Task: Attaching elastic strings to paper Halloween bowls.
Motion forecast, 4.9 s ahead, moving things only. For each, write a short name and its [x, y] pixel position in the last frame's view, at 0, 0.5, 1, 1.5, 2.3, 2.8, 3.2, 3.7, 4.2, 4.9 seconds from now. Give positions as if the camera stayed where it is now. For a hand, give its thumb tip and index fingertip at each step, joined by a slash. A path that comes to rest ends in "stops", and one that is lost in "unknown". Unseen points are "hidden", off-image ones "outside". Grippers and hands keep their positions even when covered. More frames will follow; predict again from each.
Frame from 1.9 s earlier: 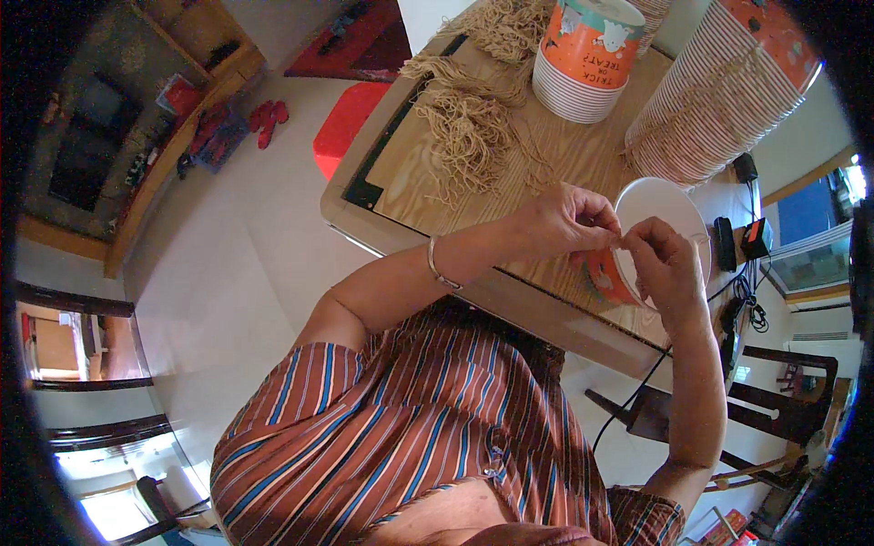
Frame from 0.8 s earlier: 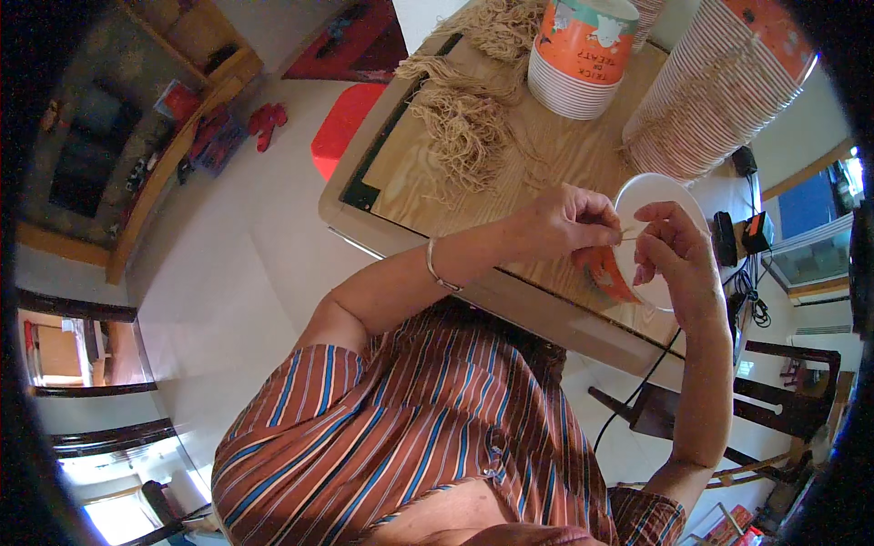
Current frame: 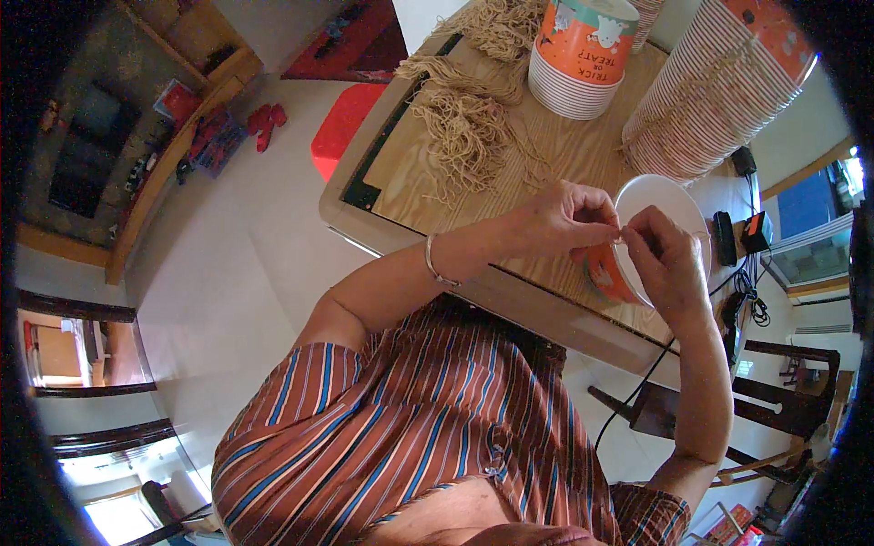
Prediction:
orange Halloween paper bowl: [647, 239] [647, 240] [642, 234] [638, 234] [638, 239] [639, 252] [647, 249] [640, 252] [630, 256] [641, 262]
tan elastic string: [620, 236] [618, 239] [614, 231] [608, 226] [618, 219] [626, 225] [659, 217] [650, 187] [686, 276] [693, 286]
left hand: [615, 238]/[613, 234] [605, 245]/[606, 238] [589, 234]/[593, 226] [593, 239]/[587, 227] [599, 232]/[597, 223] [595, 240]/[597, 230] [596, 229]/[592, 219] [593, 207]/[588, 207] [576, 202]/[579, 207] [607, 229]/[591, 211]
right hand: [629, 235]/[634, 237] [632, 233]/[636, 236] [632, 235]/[635, 240] [626, 221]/[631, 224] [640, 214]/[639, 199] [655, 215]/[665, 204] [712, 222]/[710, 208] [670, 181]/[666, 183] [656, 207]/[639, 201] [697, 275]/[706, 281]

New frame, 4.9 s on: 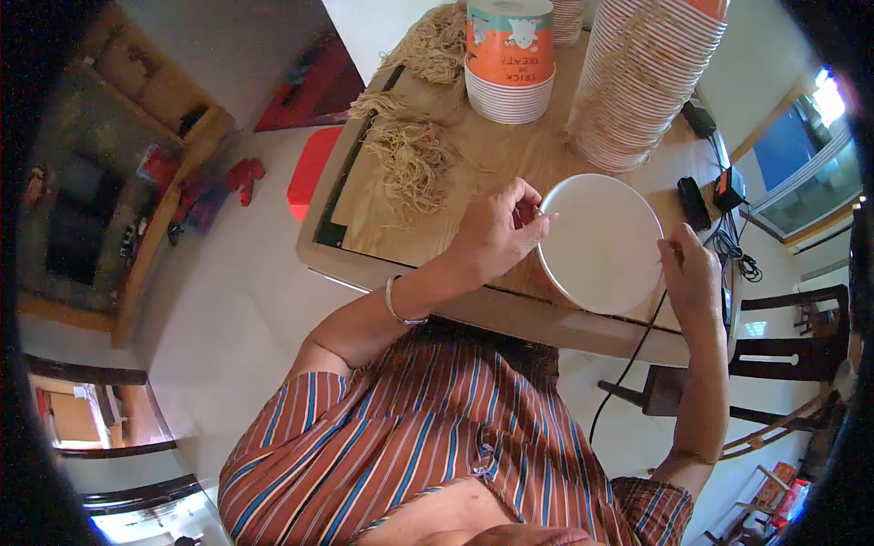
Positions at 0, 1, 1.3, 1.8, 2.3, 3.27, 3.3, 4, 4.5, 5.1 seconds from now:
orange Halloween paper bowl: [598, 246] [596, 241] [596, 253] [737, 114] hidden hidden hidden hidden outside outside
left hand: [553, 221]/[537, 207] [535, 207]/[526, 202] [538, 211]/[532, 214] [680, 73]/[671, 57] unknown
right hand: [663, 244]/[675, 249] [657, 254]/[663, 268] [654, 262]/[658, 276] [771, 227]/[773, 220] unknown

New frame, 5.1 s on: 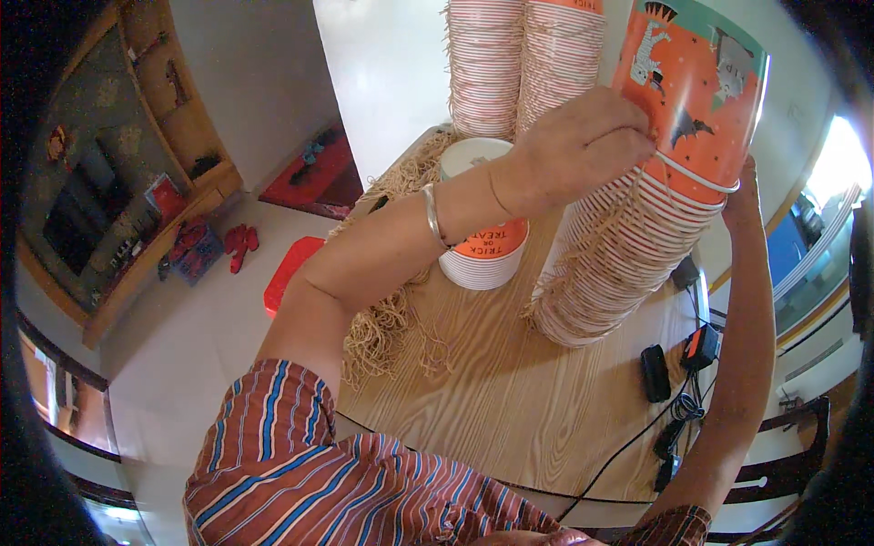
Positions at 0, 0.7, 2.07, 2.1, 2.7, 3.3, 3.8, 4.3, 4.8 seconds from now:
orange Halloween paper bowl: [692, 93] [695, 100] [668, 115] stops
orange Halloween paper bowl: [485, 218] [485, 218] [485, 218] [485, 218] [471, 208] [488, 203] [469, 143] [397, 283] [427, 341]
left hand: [638, 159]/[646, 148] [632, 166]/[644, 155] [482, 319]/[496, 311] [476, 327]/[490, 317] [477, 181]/[446, 128] [515, 193]/[489, 126] [496, 98]/[451, 47] [312, 210]/[377, 209] [337, 307]/[401, 302]
right hand: [718, 143]/[706, 130] [717, 150]/[705, 134] [715, 264]/[721, 231] [707, 271]/[712, 235] [476, 369]/[465, 352] [496, 299]/[500, 264] [497, 290]/[508, 262] [516, 307]/[542, 269] [510, 338]/[514, 314]

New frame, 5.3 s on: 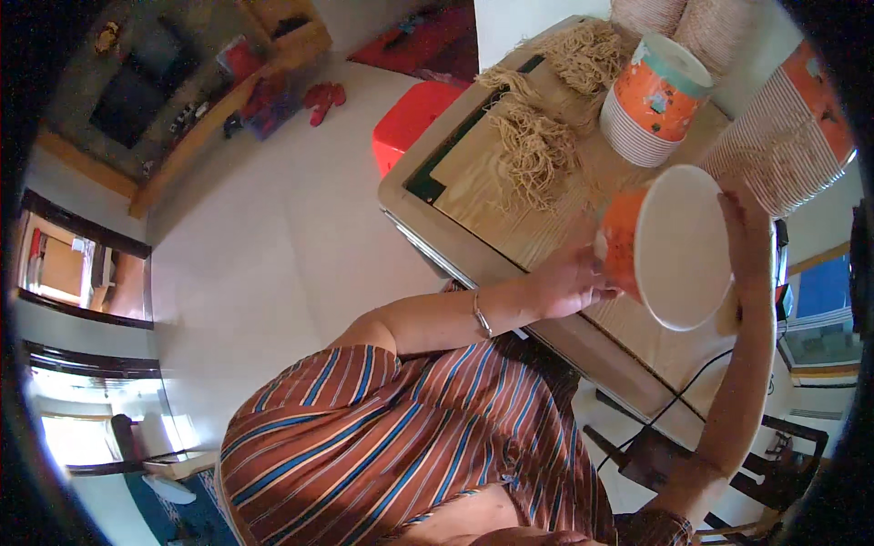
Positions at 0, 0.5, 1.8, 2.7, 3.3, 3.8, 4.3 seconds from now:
orange Halloween paper bowl: [666, 247] [663, 279] [660, 271] stops
tan elastic string: hidden hidden hidden hidden [534, 117] [601, 93] [609, 73]
left hand: [603, 247]/[622, 238] [492, 175]/[492, 164] [522, 97]/[524, 101] [519, 179]/[516, 171] [534, 102]/[529, 98] [615, 52]/[616, 56] outside/[591, 6]
right hand: [725, 198]/[721, 191] [696, 218]/[690, 208] [688, 208]/[684, 201] [523, 311]/[521, 303] [571, 287]/[569, 278] [639, 90]/[626, 80] [637, 159]/[624, 166]

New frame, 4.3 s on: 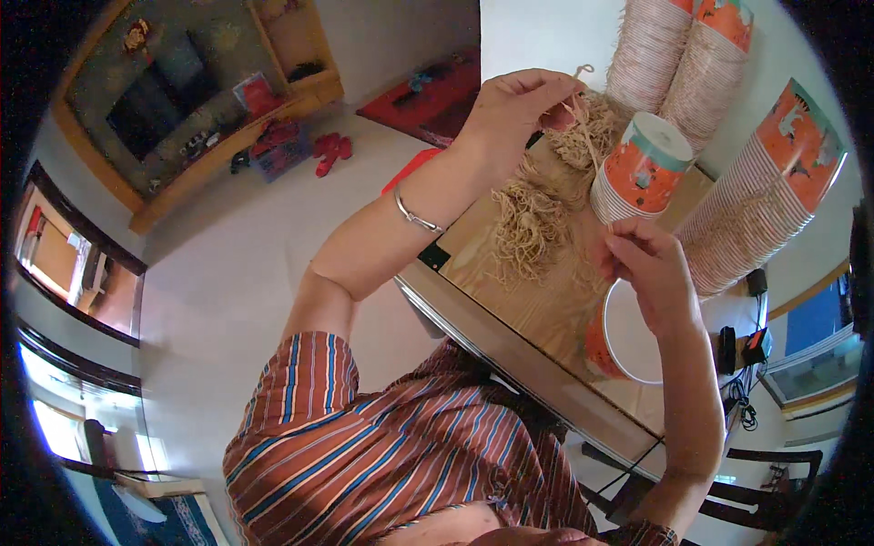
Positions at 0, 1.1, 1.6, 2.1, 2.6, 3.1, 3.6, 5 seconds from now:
tan elastic string: [593, 157] [673, 231] [670, 253] [689, 243] [655, 273] [655, 264] [676, 267] [672, 262]
left hand: [570, 88]/[582, 94] [655, 132]/[664, 146] [684, 225]/[683, 221] [674, 253]/[682, 236] [682, 259]/[684, 248] [674, 253]/[677, 243] [664, 266]/[667, 250] [661, 249]/[663, 239]
right hand: [613, 233]/[603, 239] [687, 287]/[683, 285] [717, 234]/[711, 224] [717, 241]/[714, 236] [695, 257]/[701, 249] [683, 277]/[692, 266] [687, 277]/[694, 267] [699, 279]/[698, 278]

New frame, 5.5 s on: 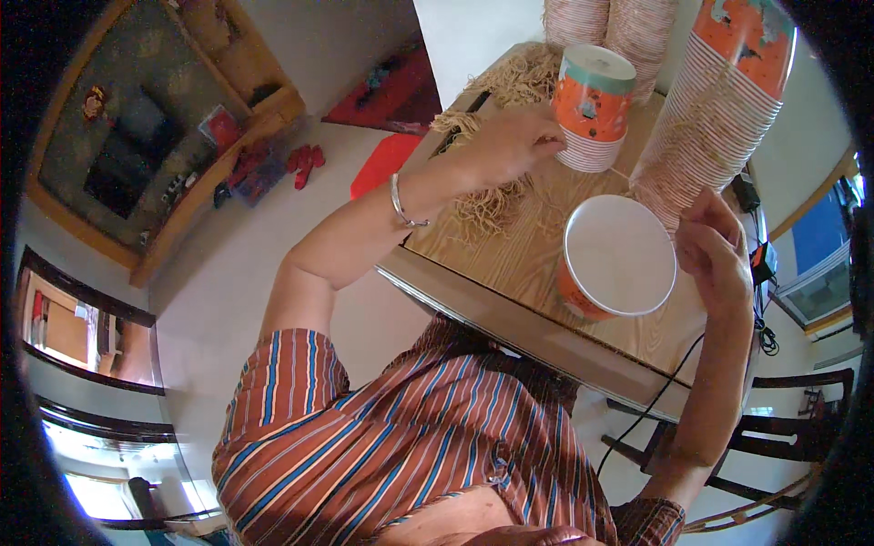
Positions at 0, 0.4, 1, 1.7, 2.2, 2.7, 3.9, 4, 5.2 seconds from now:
orange Halloween paper bowl: [616, 258] [616, 258] [616, 258] [616, 258] [616, 258] [616, 258] [616, 258] [616, 258] [630, 299]
tan elastic string: [608, 168] [571, 166] [629, 215] [634, 230] [615, 235] [614, 221] [601, 275] [601, 275] [589, 288]
tan elastic string: [655, 199] [610, 276] [610, 276] [610, 276] [610, 276] [610, 276] hidden hidden hidden
left hand: [561, 150]/[563, 144] [563, 160]/[560, 152] [605, 216]/[610, 204] [638, 206]/[613, 214] [627, 226]/[609, 226] [618, 220]/[610, 220] [596, 261]/[607, 251] [594, 263]/[605, 253] [559, 269]/[573, 256]
right hand: [693, 223]/[697, 219] [655, 249]/[655, 234] [627, 223]/[628, 205] [638, 243]/[635, 235] [627, 241]/[622, 236] [628, 233]/[627, 228] [619, 264]/[614, 268] [619, 265]/[614, 270] unknown

